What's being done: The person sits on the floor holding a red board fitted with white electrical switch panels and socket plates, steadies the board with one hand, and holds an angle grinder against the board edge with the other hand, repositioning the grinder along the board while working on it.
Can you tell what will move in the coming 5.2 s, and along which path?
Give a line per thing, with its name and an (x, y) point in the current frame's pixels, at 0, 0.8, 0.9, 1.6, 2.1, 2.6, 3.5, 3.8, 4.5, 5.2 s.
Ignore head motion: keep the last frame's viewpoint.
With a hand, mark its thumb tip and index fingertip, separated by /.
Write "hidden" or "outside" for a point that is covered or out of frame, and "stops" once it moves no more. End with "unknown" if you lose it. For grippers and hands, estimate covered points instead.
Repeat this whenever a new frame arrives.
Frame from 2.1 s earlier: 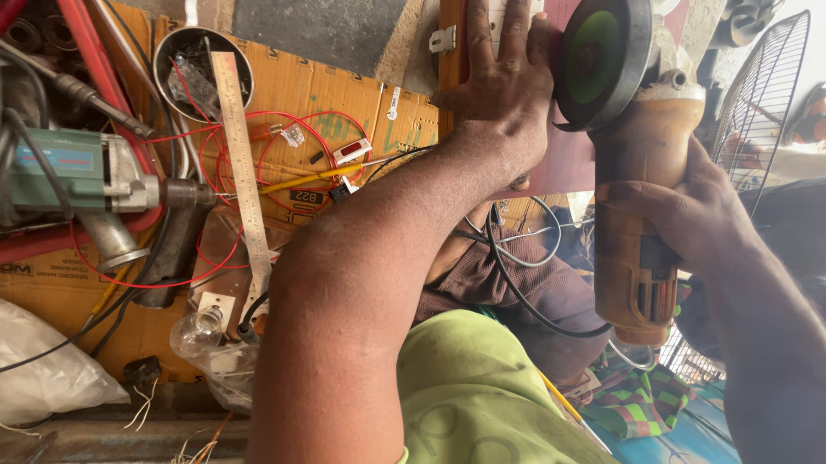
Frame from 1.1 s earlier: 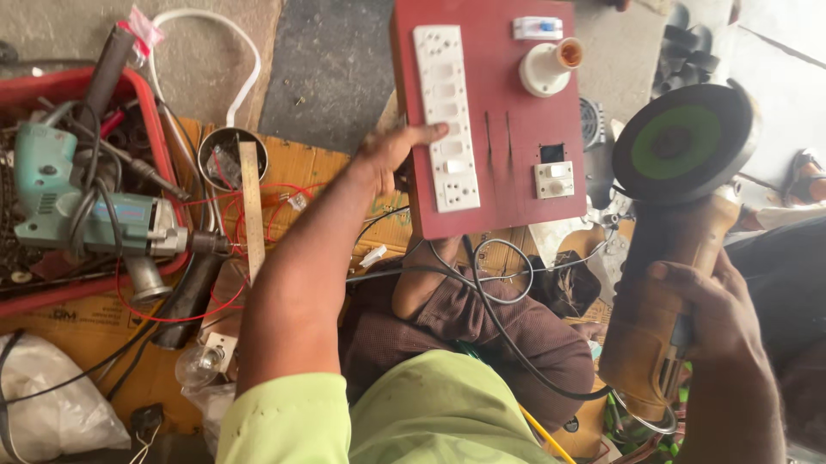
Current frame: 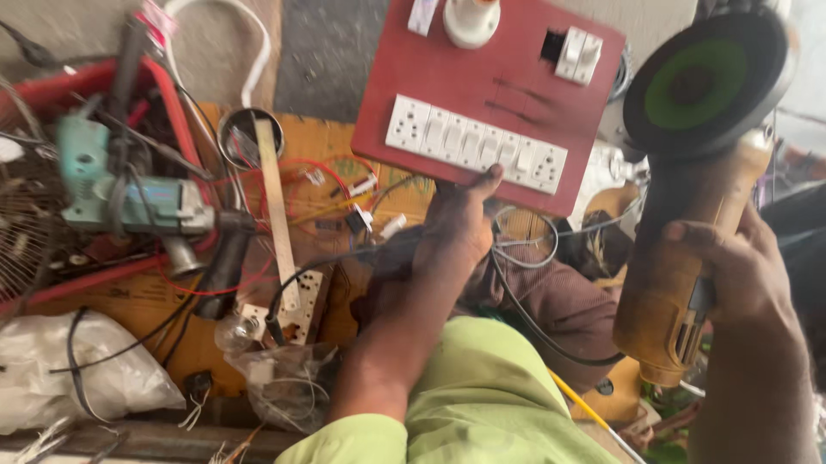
red switchboard with white switches: (488, 80) (477, 94) (480, 95) (471, 93) stops
yellow angle grinder with green disc: (690, 200) (615, 182) (610, 181) (595, 172) (598, 162) (586, 159) (587, 161) (588, 161) (589, 164) (596, 160)
left hand: (495, 176)/(469, 157) (484, 182)/(484, 174) (477, 182)/(487, 181) (437, 185)/(477, 100) (459, 181)/(487, 101) (458, 164)/(491, 97) (464, 172)/(495, 96) (466, 162)/(496, 96) (470, 158)/(498, 95) (472, 162)/(501, 101)
right hand: (678, 235)/(687, 192) (605, 208)/(611, 164) (597, 203)/(605, 166) (578, 193)/(590, 155) (580, 186)/(592, 143) (568, 183)/(582, 142) (569, 183)/(582, 144) (568, 183)/(581, 142) (569, 185)/(584, 146) (577, 183)/(592, 144)

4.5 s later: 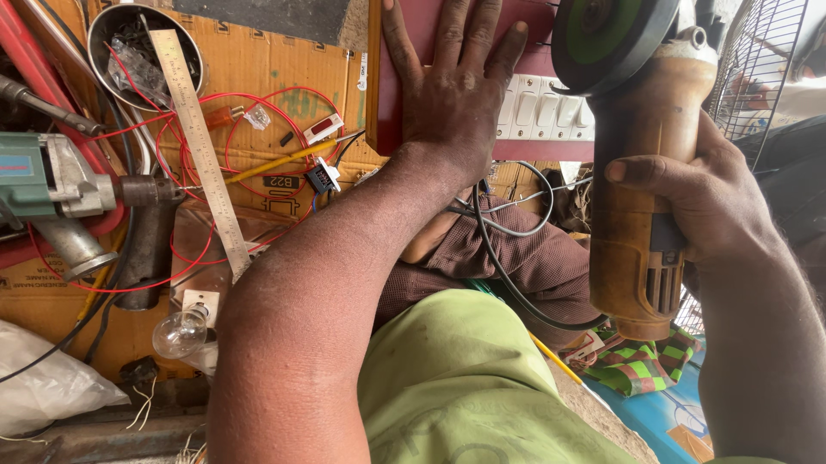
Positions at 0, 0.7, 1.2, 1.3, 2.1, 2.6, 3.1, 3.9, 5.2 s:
left hand: (470, 102)/(522, 16) (473, 107)/(523, 24) (475, 90)/(525, 17) (475, 100)/(523, 23) (481, 86)/(525, 21) (487, 92)/(526, 21) stops

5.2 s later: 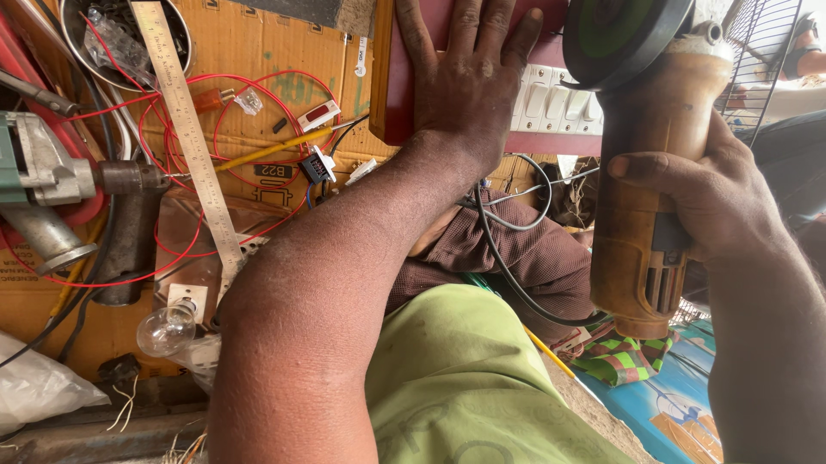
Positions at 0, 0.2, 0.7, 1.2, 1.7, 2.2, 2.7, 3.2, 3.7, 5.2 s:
yellow angle grinder with green disc: (653, 137) (653, 137) (650, 135) (648, 137) (643, 143) (626, 149) (632, 154) (638, 146) (644, 156) (632, 148)
left hand: (492, 89)/(535, 6) (491, 95)/(533, 9) (484, 97)/(530, 10) (484, 93)/(530, 11) (471, 129)/(530, 19) (466, 147)/(513, 30) (462, 141)/(520, 30) (458, 121)/(527, 21) (464, 128)/(522, 26) (467, 132)/(518, 23)
right hand: (625, 166)/(643, 114) (625, 167)/(643, 115) (621, 164)/(640, 115) (617, 166)/(638, 117) (614, 168)/(642, 108) (593, 177)/(626, 124) (601, 177)/(625, 125) (608, 177)/(633, 119) (622, 183)/(643, 127) (605, 172)/(623, 123)

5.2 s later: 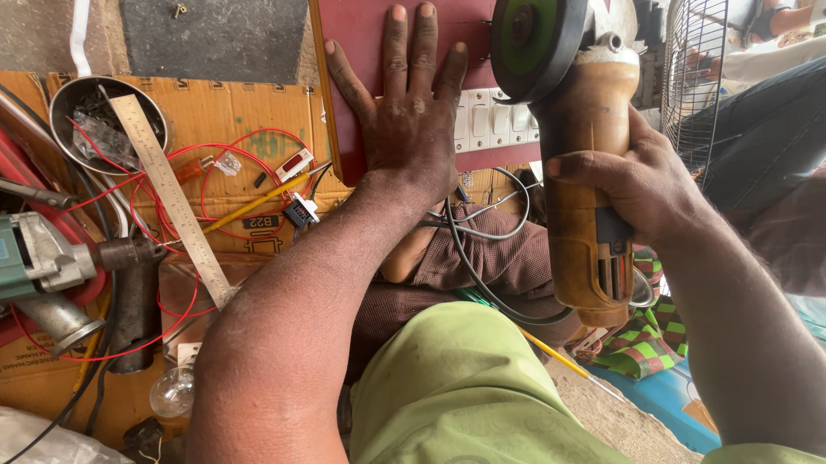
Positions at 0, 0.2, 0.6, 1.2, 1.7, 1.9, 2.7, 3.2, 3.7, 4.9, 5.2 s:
yellow angle grinder with green disc: (583, 139) (583, 139) (580, 140) (581, 141) (561, 143) (565, 143) (604, 143) (611, 150) (605, 149) (620, 150) (619, 150)
left hand: (433, 147)/(459, 41) (433, 145)/(458, 43) (427, 147)/(457, 44) (430, 156)/(453, 47) (430, 169)/(446, 51) (443, 165)/(447, 52) (426, 172)/(449, 47) (433, 184)/(446, 53) (425, 164)/(448, 53) (423, 149)/(452, 53) (426, 152)/(451, 54)
right hand: (561, 167)/(573, 116) (558, 165)/(572, 117) (557, 165)/(569, 120) (557, 169)/(575, 123) (542, 172)/(575, 114) (545, 170)/(565, 112) (582, 174)/(598, 119) (598, 177)/(604, 126) (589, 176)/(598, 128) (603, 183)/(614, 121) (598, 182)/(610, 122)

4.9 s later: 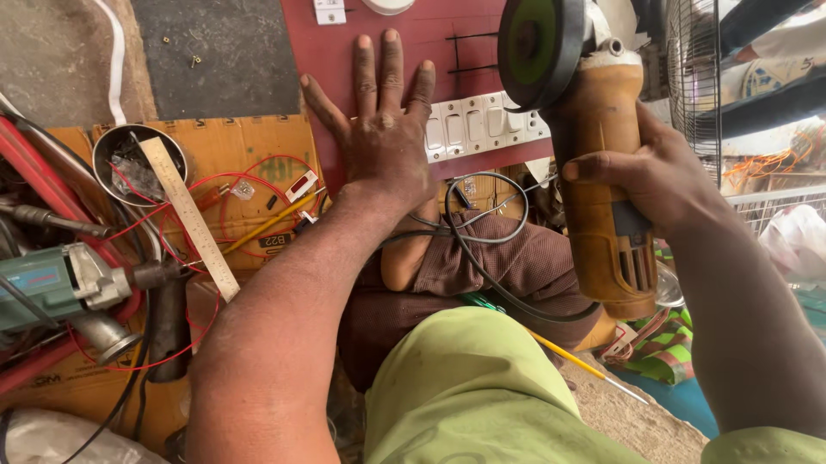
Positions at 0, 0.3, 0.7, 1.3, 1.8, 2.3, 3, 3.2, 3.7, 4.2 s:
left hand: (409, 157)/(426, 64) (413, 159)/(425, 66) (413, 157)/(426, 64) (421, 170)/(426, 65) (420, 167)/(426, 61) (413, 169)/(426, 62) (416, 155)/(425, 59) stops

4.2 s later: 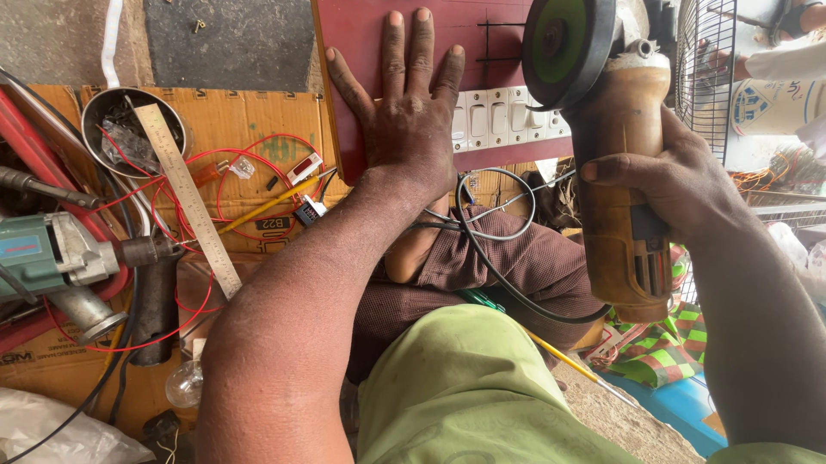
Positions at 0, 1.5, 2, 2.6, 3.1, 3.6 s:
left hand: (428, 139)/(454, 45) (431, 155)/(456, 49) (430, 151)/(456, 47) (436, 154)/(455, 50) (424, 135)/(459, 46) (426, 139)/(462, 44)
right hand: (595, 173)/(610, 117) (590, 165)/(609, 117) (589, 163)/(605, 123) (595, 157)/(610, 124) stops

